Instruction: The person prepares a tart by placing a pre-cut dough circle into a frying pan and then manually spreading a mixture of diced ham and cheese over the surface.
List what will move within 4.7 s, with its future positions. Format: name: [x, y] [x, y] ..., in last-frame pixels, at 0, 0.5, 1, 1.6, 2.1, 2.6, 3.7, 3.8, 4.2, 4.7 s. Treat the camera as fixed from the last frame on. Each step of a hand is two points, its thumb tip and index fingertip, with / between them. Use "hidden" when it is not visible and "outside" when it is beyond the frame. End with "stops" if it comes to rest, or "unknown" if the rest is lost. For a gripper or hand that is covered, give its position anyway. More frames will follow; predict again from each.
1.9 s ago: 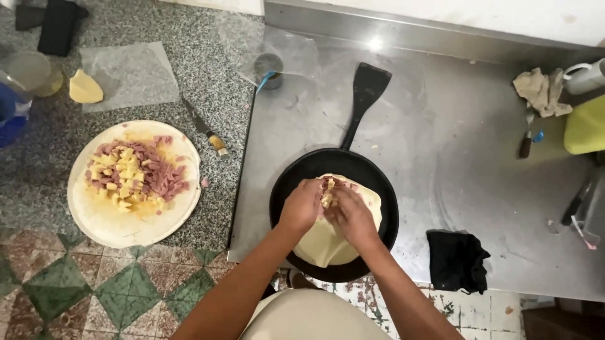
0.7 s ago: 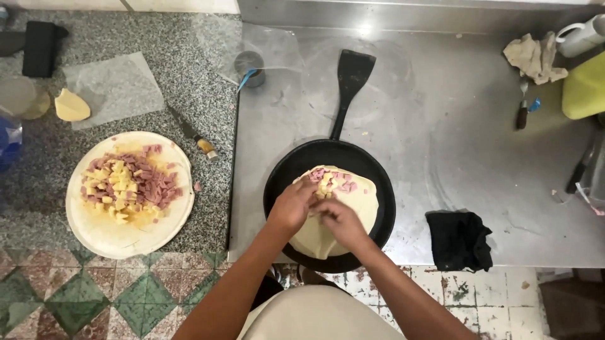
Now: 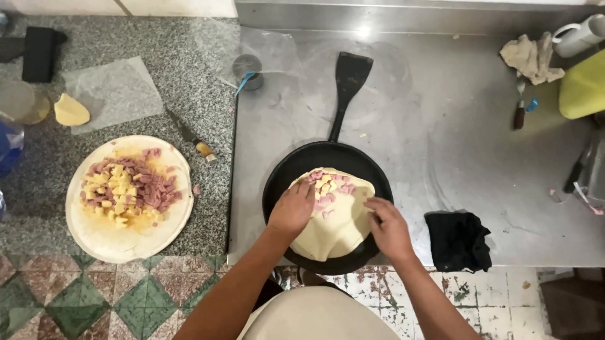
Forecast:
handful of diced ham and cheese: [326, 189] [327, 190] [310, 199] stops
left hand: [308, 199]/[311, 186] [312, 195]/[314, 191] [343, 177]/[343, 180] [342, 173]/[351, 167] [341, 170]/[348, 162] [351, 162]/[348, 165] [337, 171]/[348, 167] [338, 172]/[347, 167] [348, 172]/[359, 167] [345, 172]/[351, 168]
right hand: [369, 217]/[363, 204] [361, 212]/[360, 194] [385, 230]/[397, 211] [345, 184]/[349, 181] [342, 185]/[347, 178] [352, 183]/[364, 171] [354, 181]/[356, 176] stops

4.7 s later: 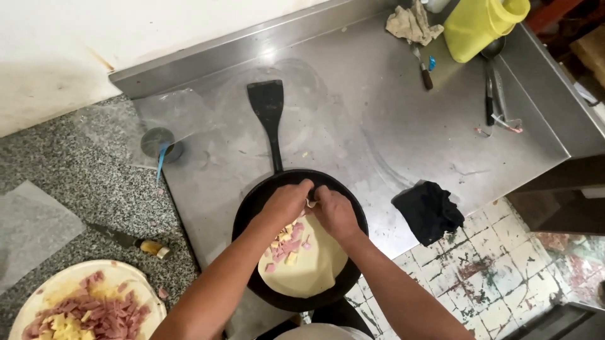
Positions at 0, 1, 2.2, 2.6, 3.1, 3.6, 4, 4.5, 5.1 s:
black frying pan: [300, 240] [297, 247] [290, 249] stops
left hand: [305, 205]/[308, 197] [295, 212]/[300, 209] [261, 226]/[263, 216] [275, 219]/[278, 203] [292, 209]/[299, 201] [291, 209]/[299, 195] [293, 220]/[299, 199] [294, 221]/[302, 204] [301, 210]/[305, 207]
right hand: [315, 207]/[318, 200] [361, 246]/[364, 228] [281, 213]/[280, 206] [314, 220]/[315, 203] [311, 215]/[312, 206] [311, 213]/[306, 209] [305, 215]/[309, 208] [318, 218]/[320, 211] [317, 220]/[318, 208]

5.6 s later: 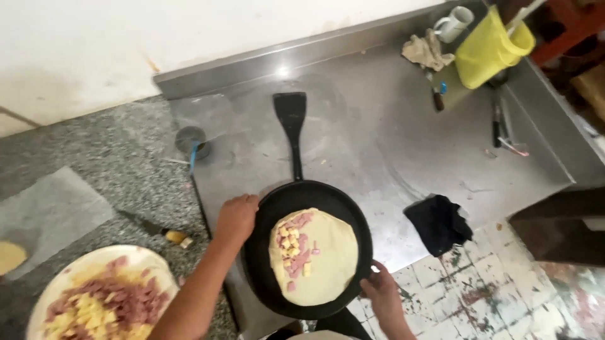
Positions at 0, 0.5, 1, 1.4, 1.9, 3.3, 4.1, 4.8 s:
black frying pan: [306, 249] [295, 253] stops
dough circle: [313, 257] [313, 257] [303, 252] [302, 252] stops
left hand: [256, 207]/[253, 214] [224, 257]/[224, 266] [289, 209]/[288, 200] [281, 207]/[285, 199] [280, 208]/[284, 194] [287, 222]/[288, 194] [291, 213]/[293, 203] [268, 224]/[267, 210]
right hand: [365, 275]/[372, 259] [349, 231]/[347, 211] [299, 211]/[298, 204] [296, 216]/[295, 211] [296, 213]/[299, 207] [292, 216]/[296, 205] [309, 210]/[309, 206] [286, 211]/[283, 206]

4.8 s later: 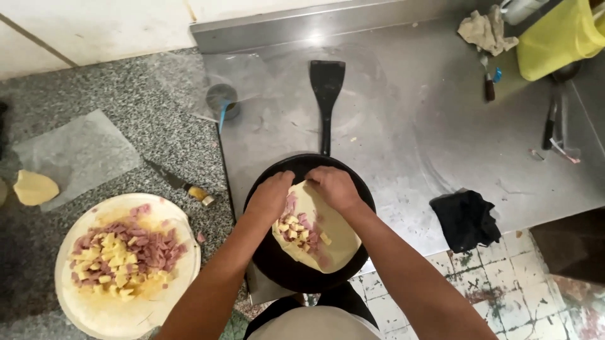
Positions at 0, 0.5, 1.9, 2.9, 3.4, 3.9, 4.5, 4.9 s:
handful of diced ham and cheese: hidden hidden hidden [113, 270] [266, 232] [310, 216] [323, 215] [326, 222]
left hand: [291, 194]/[292, 180] [281, 195]/[285, 177] [168, 298]/[150, 272] [127, 282]/[105, 254] [261, 248]/[261, 219] [304, 237]/[309, 230] [314, 218]/[322, 207] [320, 213]/[329, 206]
right hand: [309, 184]/[307, 178] [312, 180]/[308, 173] [271, 287]/[256, 274] [94, 278]/[110, 244] [264, 247]/[270, 219] [323, 247]/[320, 215] [328, 223]/[334, 211] [338, 239]/[333, 233]

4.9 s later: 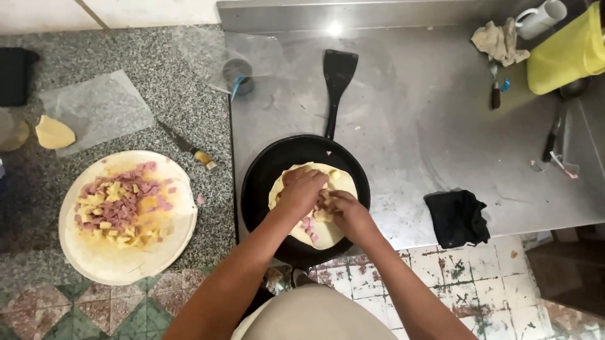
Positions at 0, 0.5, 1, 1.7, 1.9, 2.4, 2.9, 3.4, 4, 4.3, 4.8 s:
handful of diced ham and cheese: [321, 199] [311, 193] [304, 198] [304, 198] [304, 198] [304, 198] hidden hidden hidden hidden hidden
small handful of diced ham: hidden hidden hidden hidden [164, 201] [211, 210] [311, 190] [317, 186] [319, 192] hidden hidden
left hand: [318, 191]/[327, 186] [317, 205]/[320, 194] [230, 225]/[233, 219] [167, 211]/[166, 192] [166, 213]/[168, 200] [216, 222]/[223, 200] [304, 194]/[312, 177] [315, 198]/[314, 183] [314, 182]/[319, 174] [318, 167]/[320, 164] [322, 163]/[327, 159]
right hand: [331, 215]/[327, 209] [324, 208]/[317, 188] [333, 223]/[326, 209] [187, 222]/[183, 195] [181, 221]/[180, 194] [205, 229]/[213, 203] [338, 205]/[337, 181] [331, 193]/[331, 176] [334, 170]/[334, 167] [334, 170]/[334, 168] [328, 180]/[331, 175]

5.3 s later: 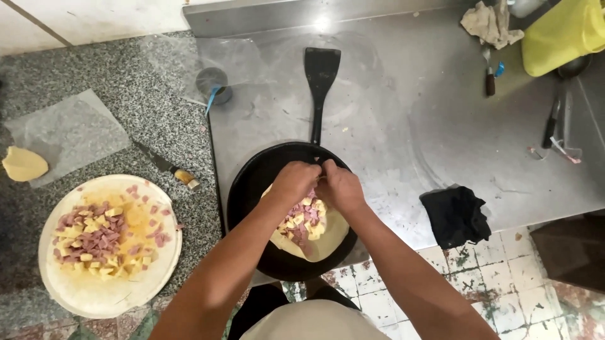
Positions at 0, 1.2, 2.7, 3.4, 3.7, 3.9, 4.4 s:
black frying pan: [294, 212] [294, 212] [278, 217] stops
dough circle: [308, 219] [293, 214] stops
left hand: [315, 182]/[313, 180] [291, 174]/[295, 171] [278, 181]/[288, 180] [282, 176]/[285, 172] [288, 176]/[293, 168] [292, 173]/[298, 163] [292, 173]/[299, 162]
right hand: [318, 187]/[326, 173] [304, 189]/[304, 168] [337, 211]/[346, 190] [307, 191]/[307, 166] [308, 183]/[312, 181] [307, 186]/[309, 181] [305, 184]/[307, 175]

